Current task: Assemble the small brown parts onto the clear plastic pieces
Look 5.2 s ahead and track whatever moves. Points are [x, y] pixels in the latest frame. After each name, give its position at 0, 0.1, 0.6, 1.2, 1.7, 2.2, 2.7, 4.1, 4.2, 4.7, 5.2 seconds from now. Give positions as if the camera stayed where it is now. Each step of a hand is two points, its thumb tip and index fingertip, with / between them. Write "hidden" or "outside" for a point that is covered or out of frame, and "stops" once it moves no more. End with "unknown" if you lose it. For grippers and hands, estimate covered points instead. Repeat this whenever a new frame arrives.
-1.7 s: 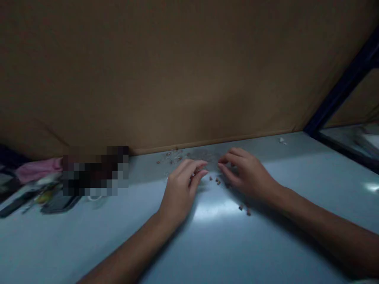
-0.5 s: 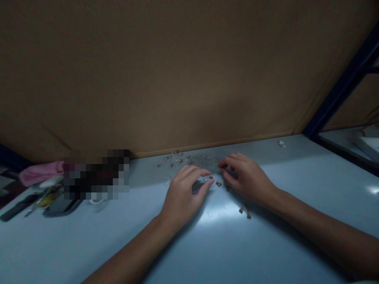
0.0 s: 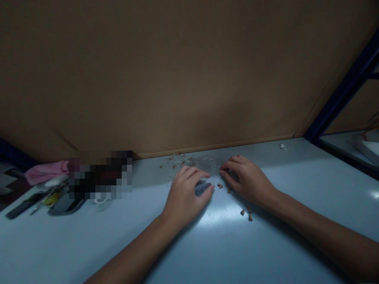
left hand: [212, 186]/[212, 180] [212, 184]/[208, 171] [176, 163]/[169, 168] [173, 168]/[166, 173] [211, 180]/[210, 171] [213, 183]/[211, 172] [214, 184]/[213, 177] [215, 183]/[213, 176] [215, 183]/[213, 176] [214, 182]/[213, 176] [192, 168]/[194, 165]
right hand: [224, 173]/[222, 174] [225, 172]/[221, 173] [225, 169]/[222, 170] [222, 165]/[219, 168] [215, 174]/[210, 171] [218, 175]/[211, 175] [219, 176]/[213, 180] [215, 171]/[212, 171] [215, 172]/[213, 171] [214, 174]/[211, 172] [222, 176]/[221, 177]

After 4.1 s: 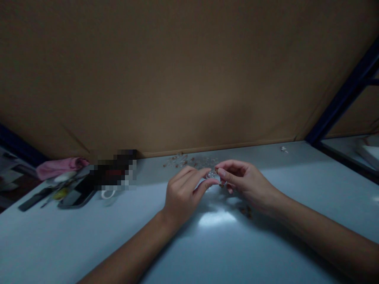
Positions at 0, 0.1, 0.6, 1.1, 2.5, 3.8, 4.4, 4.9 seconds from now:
small brown part: [229, 191] [229, 191] [229, 191] [229, 191] [242, 189] [237, 172] [239, 176] [238, 168]
left hand: [217, 183]/[214, 176] [217, 183]/[214, 176] [215, 182]/[215, 176] [194, 168]/[196, 166] [208, 175]/[214, 165] [228, 178]/[227, 174] [231, 179]/[232, 173] [219, 167]/[218, 163]
right hand: [217, 171]/[214, 172] [217, 172]/[214, 171] [215, 174]/[212, 172] [224, 178]/[223, 178] [241, 191]/[237, 188] [231, 171]/[230, 171] [234, 175]/[231, 176] [235, 169]/[232, 168]

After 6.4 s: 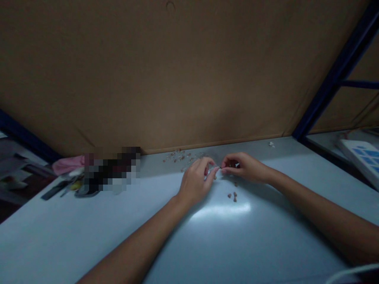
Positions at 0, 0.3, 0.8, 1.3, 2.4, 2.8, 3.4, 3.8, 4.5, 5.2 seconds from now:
small brown part: [221, 168] [219, 161] [217, 160] [218, 164] hidden hidden hidden hidden hidden hidden
left hand: [218, 170]/[215, 167] [217, 170]/[215, 168] [217, 167]/[217, 165] [216, 167]/[218, 164] [221, 179]/[221, 179] [215, 173]/[216, 169] [213, 168]/[216, 162] [221, 175]/[221, 168] [221, 177]/[221, 176] [212, 171]/[213, 172]
right hand: [220, 172]/[224, 172] [218, 163]/[219, 161] [218, 161]/[217, 161] [219, 164]/[217, 164] [233, 183]/[233, 179] [233, 186]/[233, 184] [227, 162]/[215, 158] [228, 161]/[219, 159] [227, 161]/[226, 164] [226, 164]/[223, 162]

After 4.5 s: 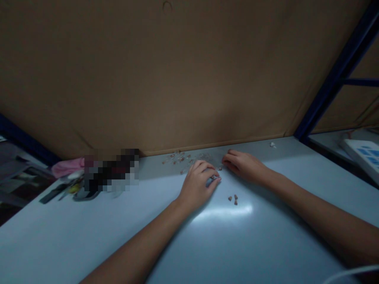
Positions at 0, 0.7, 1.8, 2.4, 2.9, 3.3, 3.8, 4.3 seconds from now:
small clear plastic piece: hidden hidden [214, 171] [214, 165] [215, 165] [215, 165] [217, 164] hidden
left hand: [220, 180]/[220, 179] [211, 173]/[213, 174] [217, 174]/[220, 164] [215, 172]/[219, 165] [214, 169]/[217, 167] [215, 170]/[215, 168] [214, 167]/[208, 158] [198, 167]/[201, 161]
right hand: [227, 162]/[226, 165] [225, 166]/[222, 164] [214, 171]/[214, 172] [216, 164]/[215, 163] [217, 165]/[215, 165] [217, 166]/[216, 166] [217, 164]/[218, 163] [226, 163]/[225, 163]

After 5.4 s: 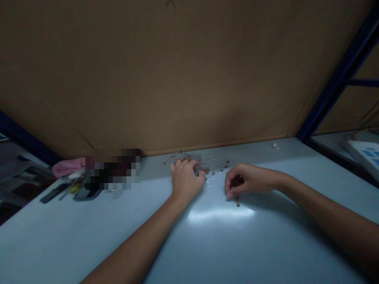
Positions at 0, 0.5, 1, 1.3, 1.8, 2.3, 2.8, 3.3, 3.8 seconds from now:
small brown part: [228, 196] [226, 192] [222, 175] [218, 163] [217, 163] [215, 164] [227, 155] hidden hidden
left hand: [200, 171]/[201, 167] [200, 164]/[204, 160] [219, 170]/[216, 165] [221, 173]/[218, 165] [218, 171]/[211, 158] [217, 170]/[210, 163] [207, 161]/[204, 164] [187, 171]/[188, 170] [199, 173]/[194, 174]
right hand: [226, 200]/[230, 199] [225, 197]/[228, 194] [221, 178]/[225, 180] [220, 165]/[217, 163] [218, 165]/[216, 165] [218, 167]/[214, 165] [227, 157]/[227, 156] [229, 160]/[228, 160] [226, 174]/[229, 176]

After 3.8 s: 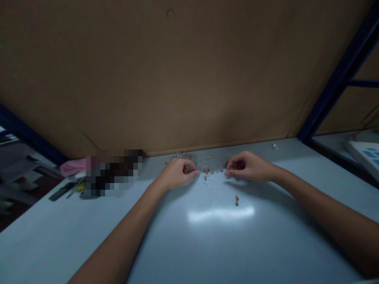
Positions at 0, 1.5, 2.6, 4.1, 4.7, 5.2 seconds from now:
left hand: [199, 172]/[195, 173] [199, 168]/[191, 170] [203, 170]/[205, 169] [217, 168]/[212, 169] [221, 173]/[217, 173] [199, 156]/[197, 156]
right hand: [225, 174]/[229, 176] [224, 176]/[227, 175] [226, 167]/[227, 167] [217, 166]/[216, 168] [220, 172]/[218, 173] [223, 174]/[219, 176]

